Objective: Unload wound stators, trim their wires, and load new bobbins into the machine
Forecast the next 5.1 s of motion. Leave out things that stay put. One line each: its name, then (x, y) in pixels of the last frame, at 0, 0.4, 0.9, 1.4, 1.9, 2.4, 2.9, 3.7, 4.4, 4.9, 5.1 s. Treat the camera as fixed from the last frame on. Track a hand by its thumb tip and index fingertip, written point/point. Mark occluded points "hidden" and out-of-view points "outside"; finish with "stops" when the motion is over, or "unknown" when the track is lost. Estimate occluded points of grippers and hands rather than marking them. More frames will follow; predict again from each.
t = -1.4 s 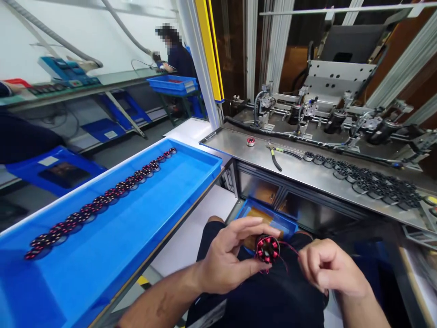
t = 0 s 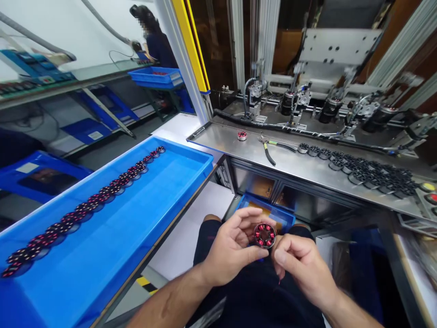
stator with red windings: (264, 235) (267, 236) (266, 239) (267, 246) (263, 240) (264, 244) (264, 248) (270, 253) (272, 253) (275, 239) (278, 241)
left hand: (270, 255)/(263, 215) (275, 253)/(272, 224) (277, 261)/(273, 229) (272, 255)/(275, 233) (272, 256)/(272, 230) (271, 260)/(271, 232) (270, 268)/(271, 237) (278, 279)/(278, 243) (286, 277)/(272, 243) (262, 253)/(276, 235) (258, 260)/(273, 244)
right hand: (273, 251)/(278, 268) (279, 260)/(283, 254) (284, 247)/(285, 255) (286, 242)/(285, 245) (283, 243)/(281, 240) (280, 247)/(280, 248) (292, 257)/(285, 250) (282, 276)/(282, 252) (292, 258)/(286, 264) (294, 247)/(289, 255) (297, 243)/(292, 253)

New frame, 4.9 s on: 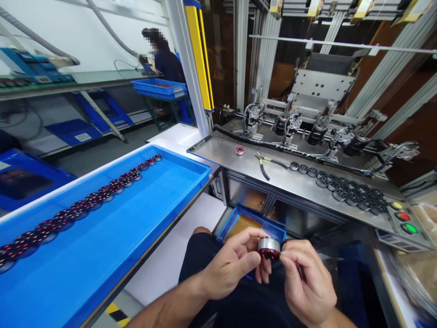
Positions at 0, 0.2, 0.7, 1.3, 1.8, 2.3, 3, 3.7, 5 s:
stator with red windings: (269, 248) (271, 249) (274, 260) (271, 263) (271, 261) (273, 258) (273, 266) (277, 265) (276, 247)
left hand: (258, 259)/(270, 244) (255, 265)/(267, 251) (267, 271)/(270, 258) (279, 291)/(275, 247) (266, 287)/(271, 254) (269, 263)/(275, 257) (263, 243)/(281, 289) (267, 236)/(289, 295) (269, 246)/(287, 242)
right hand: (285, 256)/(281, 262) (288, 252)/(283, 260) (289, 266)/(285, 268) (279, 250)/(276, 267) (288, 265)/(283, 270) (289, 276)/(290, 255) (292, 266)/(284, 270) (298, 264)/(293, 271) (299, 246)/(296, 253)

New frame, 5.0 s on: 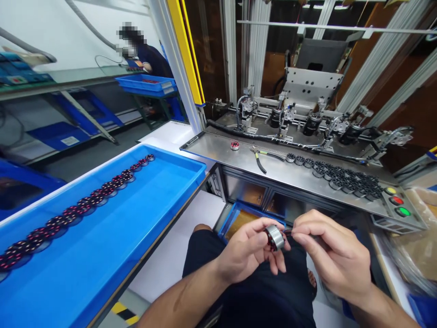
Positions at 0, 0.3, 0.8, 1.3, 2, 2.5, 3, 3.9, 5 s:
stator with red windings: (274, 238) (268, 228) (265, 230) (294, 265) (267, 239) (271, 254) (266, 238) (260, 235) (232, 227)
green and black wire cutters: (260, 156) (260, 156) (260, 156) (260, 156) (260, 156) (260, 156) (260, 156) (260, 156) (274, 160)
left hand: (267, 237)/(285, 233) (272, 245)/(269, 223) (263, 244)/(264, 221) (284, 286)/(284, 240) (273, 258)/(274, 228) (270, 275)/(278, 244) (272, 259)/(267, 225) (257, 253)/(264, 237) (233, 240)/(233, 229)
right hand: (297, 235)/(294, 242) (292, 232)/(291, 245) (285, 238)/(269, 249) (290, 274)/(300, 257) (283, 244)/(287, 252) (284, 241)/(293, 254) (278, 246)/(279, 252) (269, 236)/(275, 248) (280, 154)/(274, 159)

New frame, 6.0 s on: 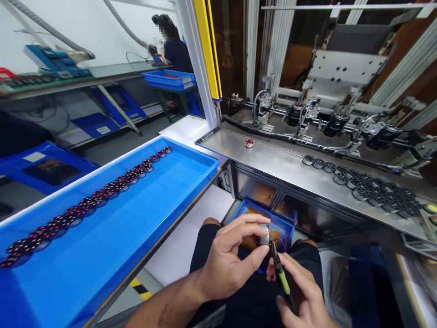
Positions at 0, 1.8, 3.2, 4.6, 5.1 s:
stator with red windings: (264, 235) (273, 257) (270, 244) (246, 232) (249, 232)
green and black wire cutters: (279, 269) (287, 277) (290, 280) hidden hidden
left hand: (263, 249)/(268, 236) (270, 276)/(279, 250) (261, 251)/(266, 253) (239, 247)/(242, 214) (240, 246)/(242, 215)
right hand: (285, 294)/(276, 257) (291, 296)/(285, 258) outside/(283, 268) unknown

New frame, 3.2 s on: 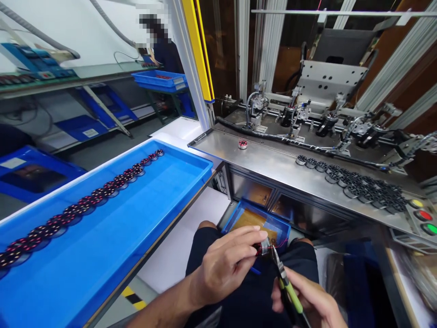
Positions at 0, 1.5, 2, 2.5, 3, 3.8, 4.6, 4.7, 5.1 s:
stator with red windings: (264, 246) (240, 235) (242, 234) (230, 240) (144, 180) hidden hidden hidden hidden
stator with red windings: (242, 144) (242, 144) (242, 144) (242, 144) (242, 144) (242, 144) (242, 143) (242, 143) (252, 228)
green and black wire cutters: (284, 281) hidden hidden hidden (273, 156) (271, 156) (271, 157) (272, 155) (271, 160)
left hand: (254, 253)/(259, 255) (232, 250)/(236, 216) (233, 249)/(235, 217) (221, 264)/(216, 223) (149, 175)/(146, 172) (171, 165)/(166, 160) (247, 138)/(248, 134) (249, 142)/(249, 135) (249, 237)/(249, 213)

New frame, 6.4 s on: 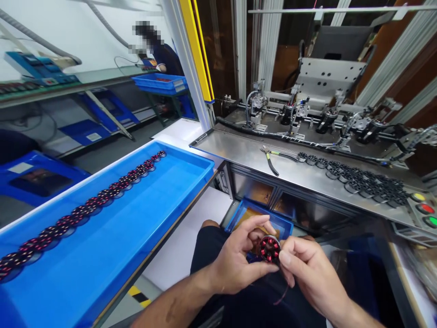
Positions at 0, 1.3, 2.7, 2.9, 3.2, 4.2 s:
stator with red windings: (269, 250) (269, 247) (263, 242) (265, 246) (265, 247) (272, 261)
left hand: (275, 271)/(267, 219) (281, 263)/(279, 234) (272, 253)/(270, 230) (274, 263)/(273, 234) (270, 260)/(273, 235) (280, 286)/(284, 251)
right hand: (280, 252)/(287, 273) (282, 259)/(285, 257) (278, 254)/(277, 247) (281, 249)/(280, 259) (282, 250)/(283, 261) (283, 291)/(282, 262)

